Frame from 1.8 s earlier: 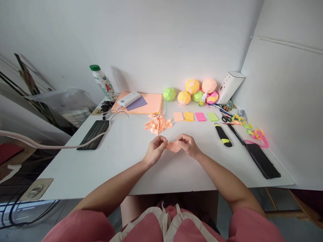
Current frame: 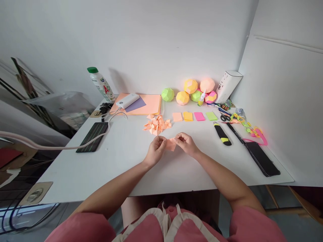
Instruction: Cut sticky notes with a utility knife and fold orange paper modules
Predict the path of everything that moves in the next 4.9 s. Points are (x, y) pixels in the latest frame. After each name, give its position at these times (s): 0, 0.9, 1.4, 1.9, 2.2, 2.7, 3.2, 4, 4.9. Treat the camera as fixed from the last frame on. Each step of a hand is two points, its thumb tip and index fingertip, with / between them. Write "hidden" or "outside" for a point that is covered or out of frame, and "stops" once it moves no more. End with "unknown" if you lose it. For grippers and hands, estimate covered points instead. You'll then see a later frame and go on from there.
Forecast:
left hand: (168, 139)/(166, 142) (172, 144)/(170, 142) (172, 146)/(174, 142) (171, 144)/(172, 139) (171, 143)/(173, 142) (172, 144)/(173, 146) (172, 145)/(172, 147) stops
right hand: (175, 139)/(177, 141) (172, 142)/(171, 141) (172, 146)/(173, 148) (173, 143)/(174, 144) (173, 142)/(175, 143) stops

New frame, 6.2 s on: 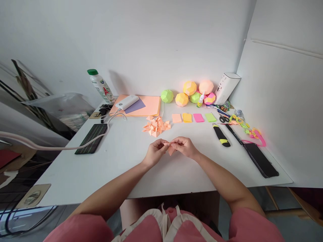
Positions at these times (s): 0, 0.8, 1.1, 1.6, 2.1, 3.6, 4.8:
left hand: (171, 144)/(169, 146) (170, 144)/(168, 146) (170, 144)/(167, 146) (166, 141)/(164, 144) (165, 141)/(166, 142) (168, 148)/(166, 149) (166, 142)/(167, 139)

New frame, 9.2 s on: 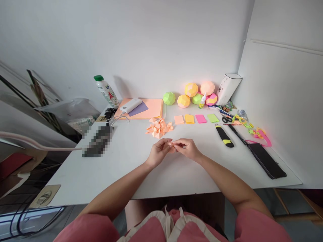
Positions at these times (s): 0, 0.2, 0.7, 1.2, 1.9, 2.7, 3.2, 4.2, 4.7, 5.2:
left hand: (172, 146)/(171, 141) (173, 146)/(171, 142) (172, 145)/(171, 142) (171, 145)/(171, 141) (172, 145)/(171, 145) (172, 145)/(171, 146) (172, 146)/(172, 148) (173, 147)/(171, 150) (175, 147)/(167, 153) (173, 145)/(171, 151)
right hand: (175, 147)/(171, 145) (175, 147)/(171, 145) (175, 146)/(171, 146) (175, 147)/(171, 147) (175, 146)/(172, 147) (175, 146)/(172, 148) (175, 147)/(174, 149) (174, 147)/(177, 149) (177, 144)/(179, 149) (175, 145)/(175, 146)

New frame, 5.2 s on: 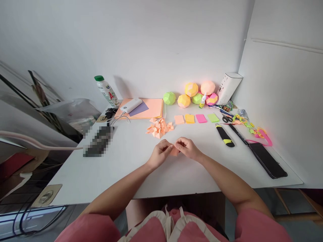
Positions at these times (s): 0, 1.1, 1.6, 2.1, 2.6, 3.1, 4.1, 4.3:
small peach-orange paper square: (175, 151) (172, 142) (171, 144) stops
left hand: (173, 145)/(172, 151) (172, 144)/(167, 138) (172, 145)/(168, 139) (173, 145)/(172, 141) (174, 146)/(172, 140) (174, 147)/(172, 140) (173, 146)/(172, 142) (173, 145)/(173, 145)

